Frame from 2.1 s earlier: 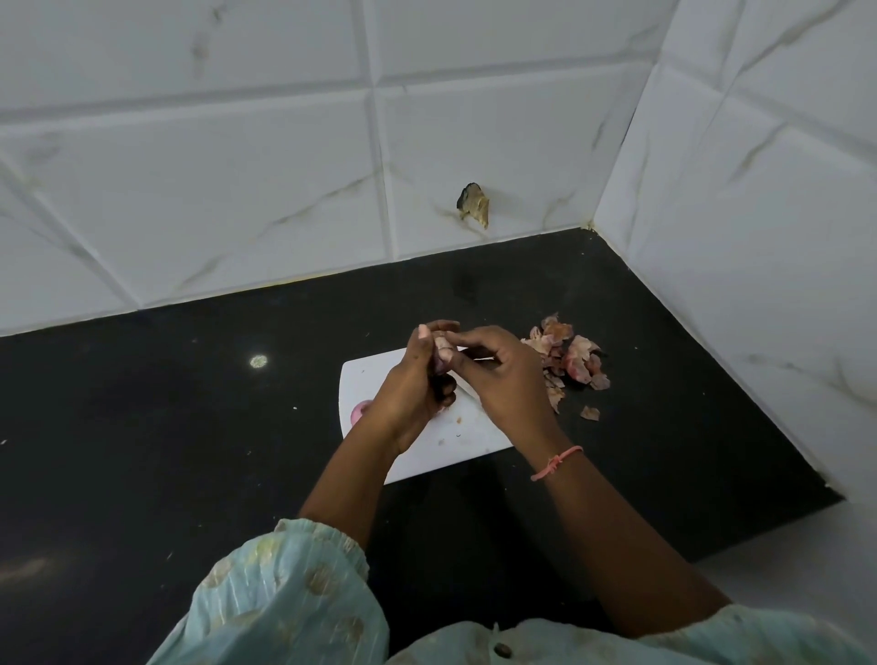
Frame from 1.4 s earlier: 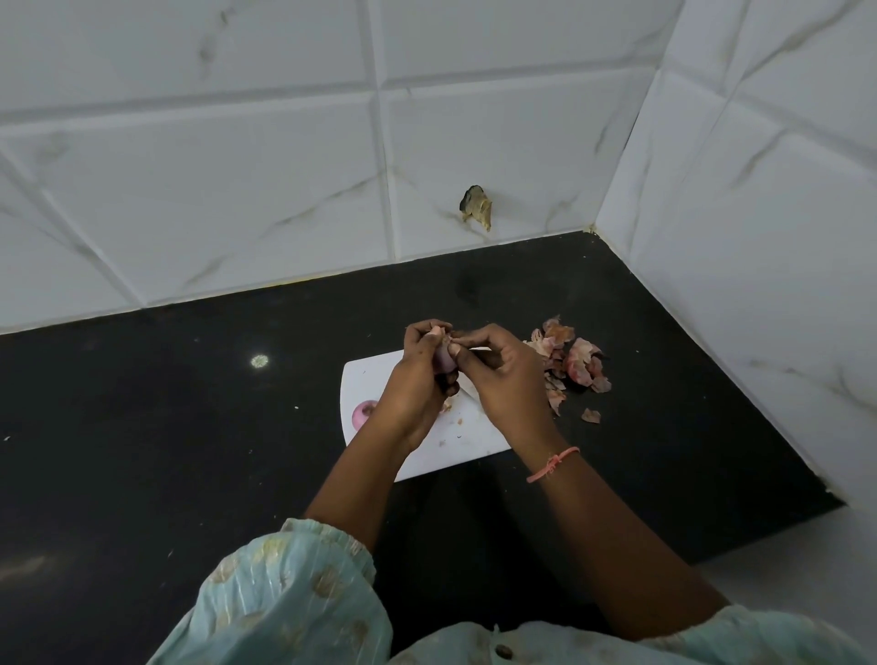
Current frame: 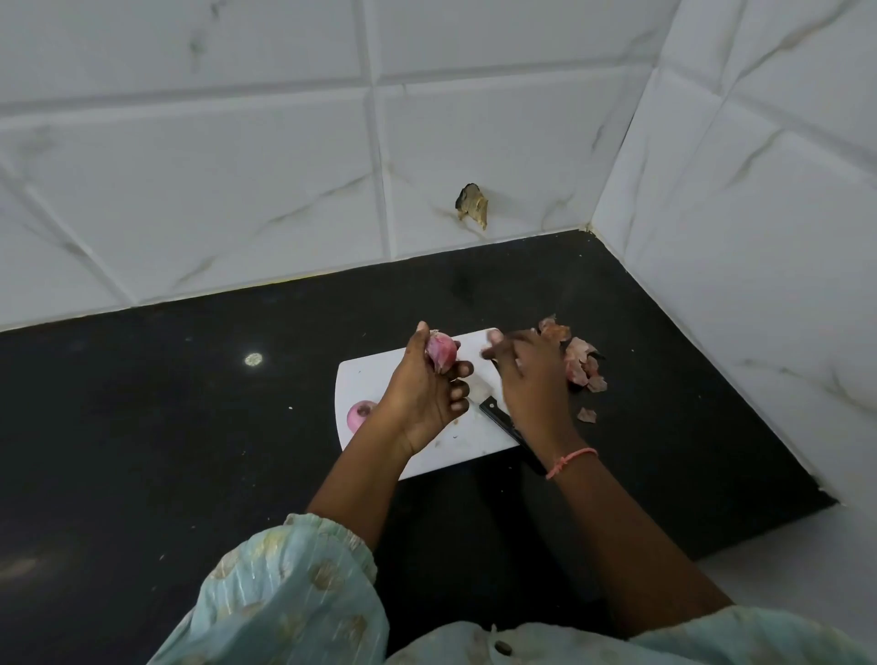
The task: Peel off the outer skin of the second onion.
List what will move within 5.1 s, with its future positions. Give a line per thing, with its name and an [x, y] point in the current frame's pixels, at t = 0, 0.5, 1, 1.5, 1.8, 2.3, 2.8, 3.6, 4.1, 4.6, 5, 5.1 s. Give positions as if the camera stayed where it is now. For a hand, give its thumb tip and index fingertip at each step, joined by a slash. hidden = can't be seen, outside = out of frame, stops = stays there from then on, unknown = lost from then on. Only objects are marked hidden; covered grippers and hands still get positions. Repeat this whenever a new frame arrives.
small red onion: [441, 351] [427, 341] [435, 347] [432, 347] [435, 344] [437, 341] [438, 349] [445, 346] [442, 354] [450, 346] [444, 340] [445, 341]
left hand: [429, 324]/[465, 358] [411, 327]/[462, 337] [423, 326]/[464, 348] [410, 327]/[467, 341] [410, 326]/[462, 334] [414, 317]/[468, 339] [414, 316]/[465, 337] [440, 317]/[474, 345] [436, 323]/[463, 356] [432, 326]/[465, 345] [429, 320]/[461, 339] [430, 319]/[463, 341]
right hand: [495, 335]/[488, 345] [444, 350]/[439, 346] [480, 344]/[484, 343] [523, 338]/[512, 317] [549, 323]/[545, 313] [450, 350]/[452, 314] [461, 340]/[458, 336] [464, 332]/[463, 330] [552, 351]/[546, 335] [505, 344]/[500, 323] [448, 347]/[446, 322] [449, 346]/[447, 322]

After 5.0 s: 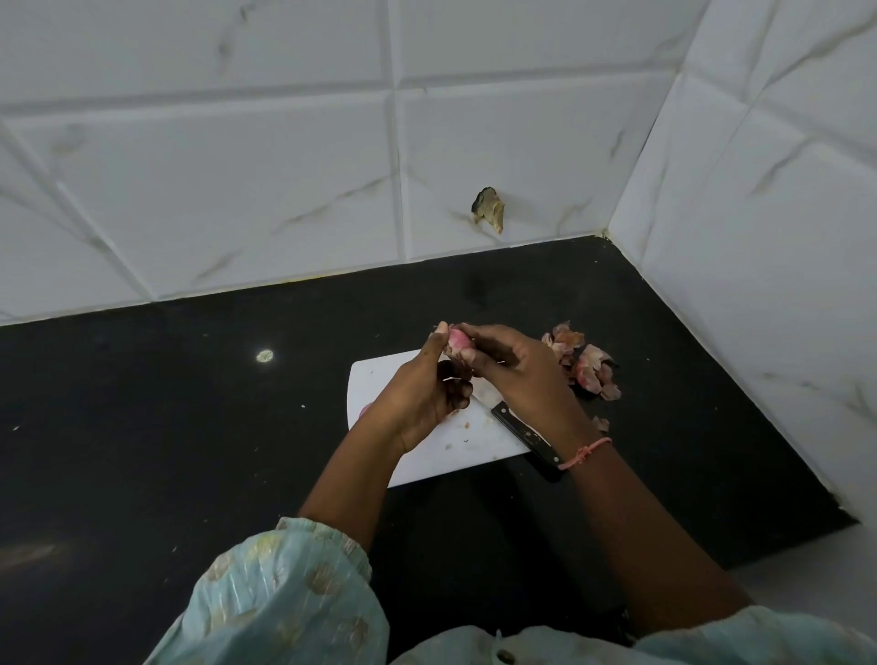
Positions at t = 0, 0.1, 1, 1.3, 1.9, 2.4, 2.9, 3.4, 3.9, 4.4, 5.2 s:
small red onion: [459, 344] [460, 344] [454, 342] [454, 351] [452, 355] [447, 356] [444, 353] [436, 347] [455, 341] [458, 352] [456, 358]
left hand: [444, 323]/[476, 344] [446, 322]/[478, 346] [439, 318]/[475, 337] [442, 324]/[475, 359] [442, 323]/[453, 356] [439, 322]/[452, 356] [435, 320]/[449, 362] [415, 316]/[445, 369] [432, 325]/[464, 332] [447, 334]/[482, 341] [446, 342]/[477, 338]
right hand: [463, 351]/[461, 326] [464, 350]/[463, 326] [457, 346]/[457, 318] [458, 352]/[457, 326] [462, 351]/[462, 338] [453, 359]/[452, 332] [461, 343]/[460, 340] [549, 353]/[543, 351] [477, 336]/[478, 325] [582, 338]/[585, 335] [471, 346]/[464, 336]

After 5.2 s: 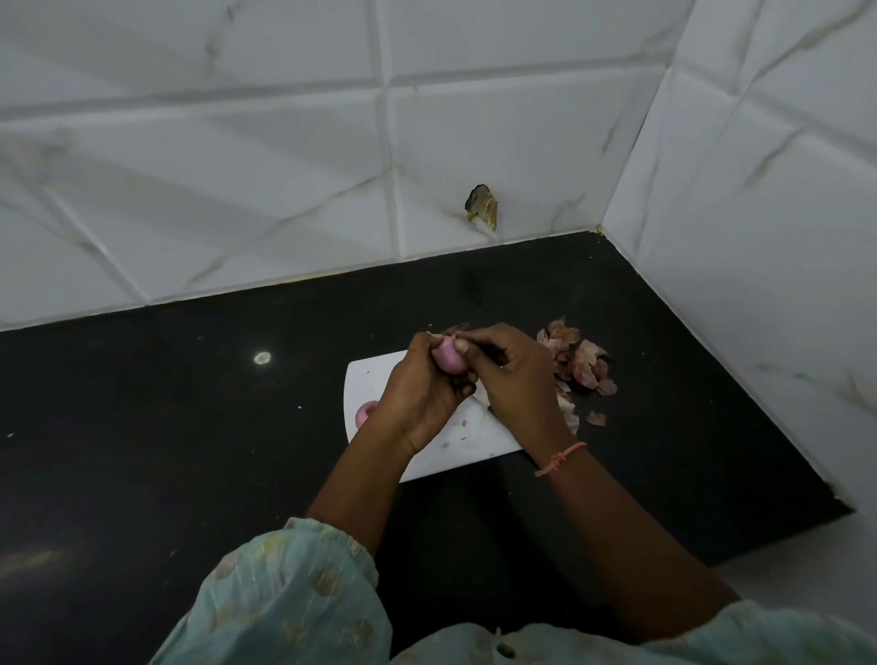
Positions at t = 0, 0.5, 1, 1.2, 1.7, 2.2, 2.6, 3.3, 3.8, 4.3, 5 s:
left hand: [441, 340]/[471, 335] [445, 339]/[481, 336] [455, 333]/[482, 322] [455, 332]/[480, 316] [455, 340]/[488, 339] [450, 334]/[482, 329] [463, 331]/[486, 353] [453, 345]/[480, 337] [455, 340]/[477, 335] [446, 331]/[475, 345] [445, 314]/[490, 357]
right hand: [465, 343]/[459, 334] [560, 311]/[547, 323] [538, 322]/[533, 314] [452, 355]/[452, 341] [497, 329]/[484, 336] [507, 332]/[509, 314] [475, 340]/[473, 337] [506, 357]/[505, 323] [468, 352]/[468, 345] [502, 349]/[499, 340] [487, 336]/[478, 335]

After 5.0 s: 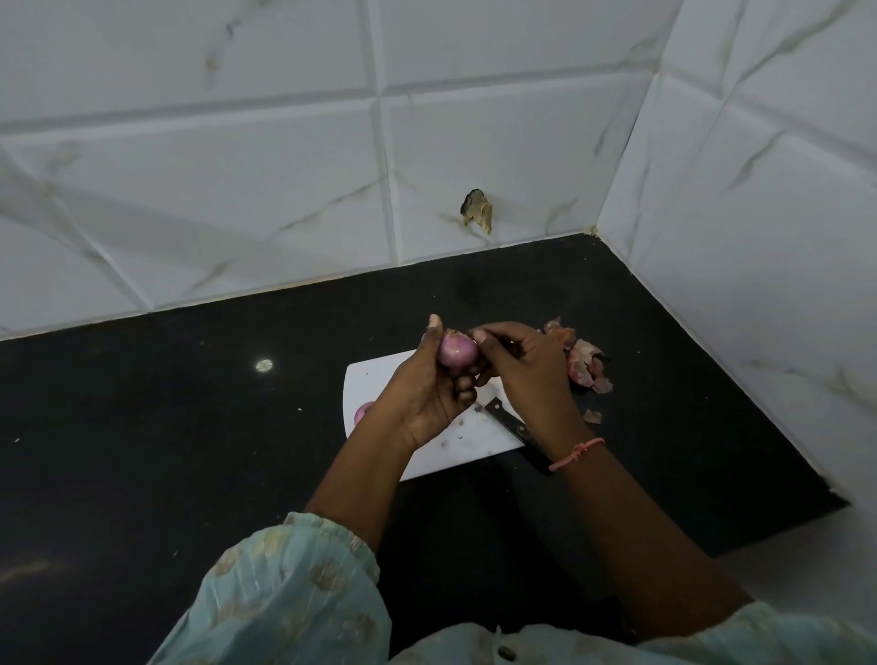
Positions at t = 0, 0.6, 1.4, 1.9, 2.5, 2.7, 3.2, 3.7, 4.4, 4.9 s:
small red onion: [458, 350] [467, 338] [464, 345] [465, 342] [461, 332] [457, 333] [455, 355] [459, 341] [462, 344] [452, 338]
left hand: [439, 314]/[484, 355] [455, 330]/[491, 341] [454, 321]/[482, 340] [453, 326]/[483, 357] [447, 320]/[483, 342] [446, 325]/[475, 353] [441, 349]/[479, 361] [449, 319]/[469, 337] [450, 322]/[482, 344] [438, 312]/[472, 333]
right hand: [480, 335]/[472, 334] [474, 333]/[483, 336] [458, 364]/[462, 318] [503, 342]/[500, 338] [467, 342]/[474, 348] [476, 337]/[478, 343] [471, 345]/[476, 350] [471, 336]/[472, 341] [513, 330]/[519, 325] [550, 372]/[550, 352]

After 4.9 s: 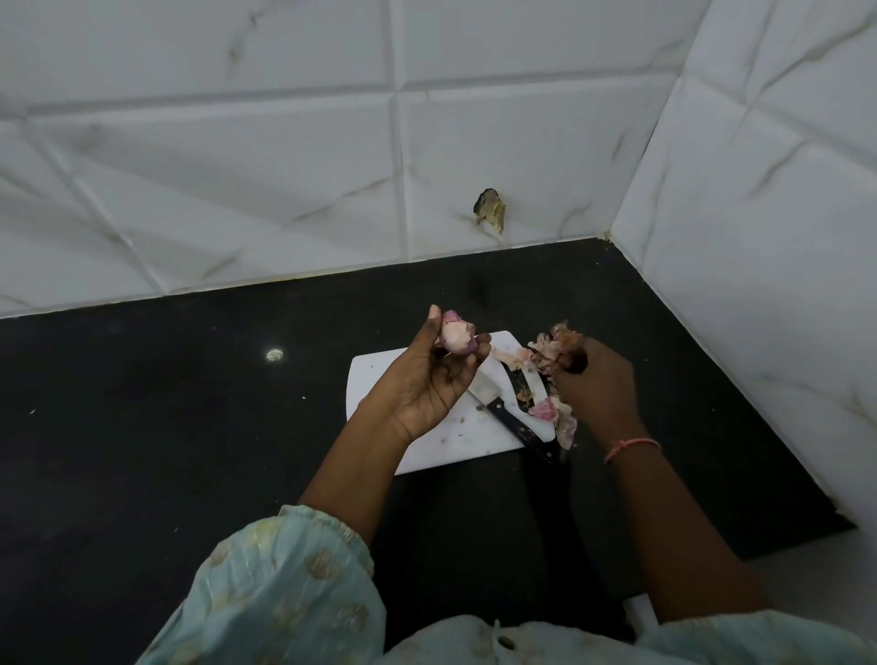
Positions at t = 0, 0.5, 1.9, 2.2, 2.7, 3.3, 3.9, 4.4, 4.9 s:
small red onion: [456, 335] [461, 334] [442, 332] [447, 334] [442, 329] [451, 336] [449, 351] stops
left hand: [443, 308]/[476, 331] [448, 304]/[474, 324] [436, 314]/[466, 322] [432, 309]/[460, 327] [433, 318]/[450, 329] [447, 321]/[461, 329] [440, 330]/[465, 350] [446, 312]/[466, 354] [443, 324]/[458, 379]
right hand: [554, 375]/[555, 354] [481, 336]/[479, 317] [455, 340]/[454, 319] [464, 334]/[464, 327] [464, 343]/[463, 337] [478, 335]/[474, 329] [466, 349]/[467, 314] [461, 335]/[467, 332] [471, 322]/[478, 325]

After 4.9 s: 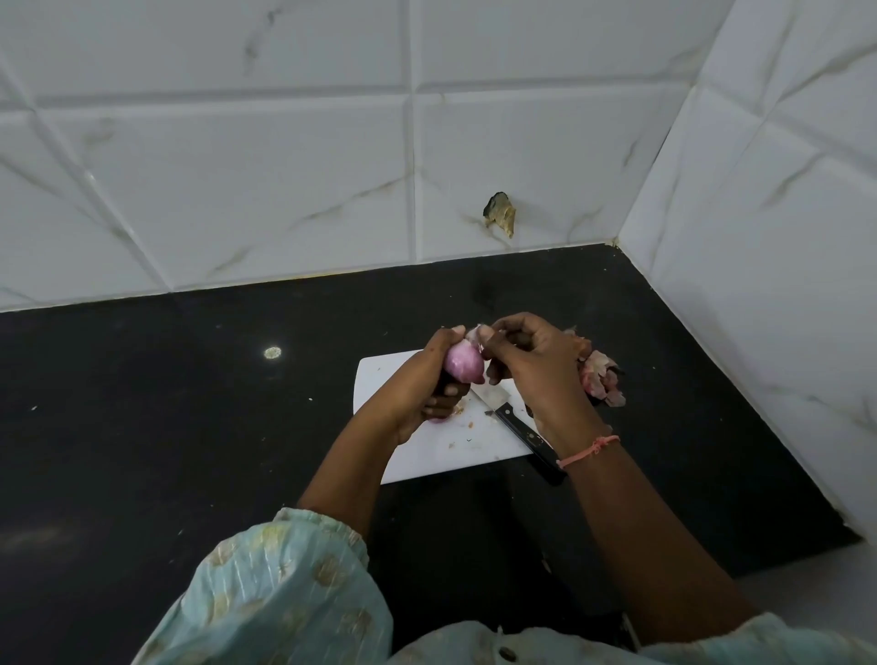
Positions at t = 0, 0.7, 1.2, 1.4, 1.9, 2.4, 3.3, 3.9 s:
small red onion: [465, 361] [455, 343] stops
left hand: [457, 328]/[472, 384] [442, 323]/[476, 357] [438, 316]/[476, 352] [440, 316]/[478, 360] [447, 308]/[474, 358] [453, 315]/[468, 366] [450, 306]/[472, 354] [453, 312]/[474, 357]
right hand: [487, 327]/[492, 330] [502, 344]/[506, 325] [468, 348]/[478, 342] [481, 343]/[483, 338] [481, 340]/[482, 338] [508, 338]/[487, 350] [480, 334]/[474, 317] [483, 338]/[481, 336]

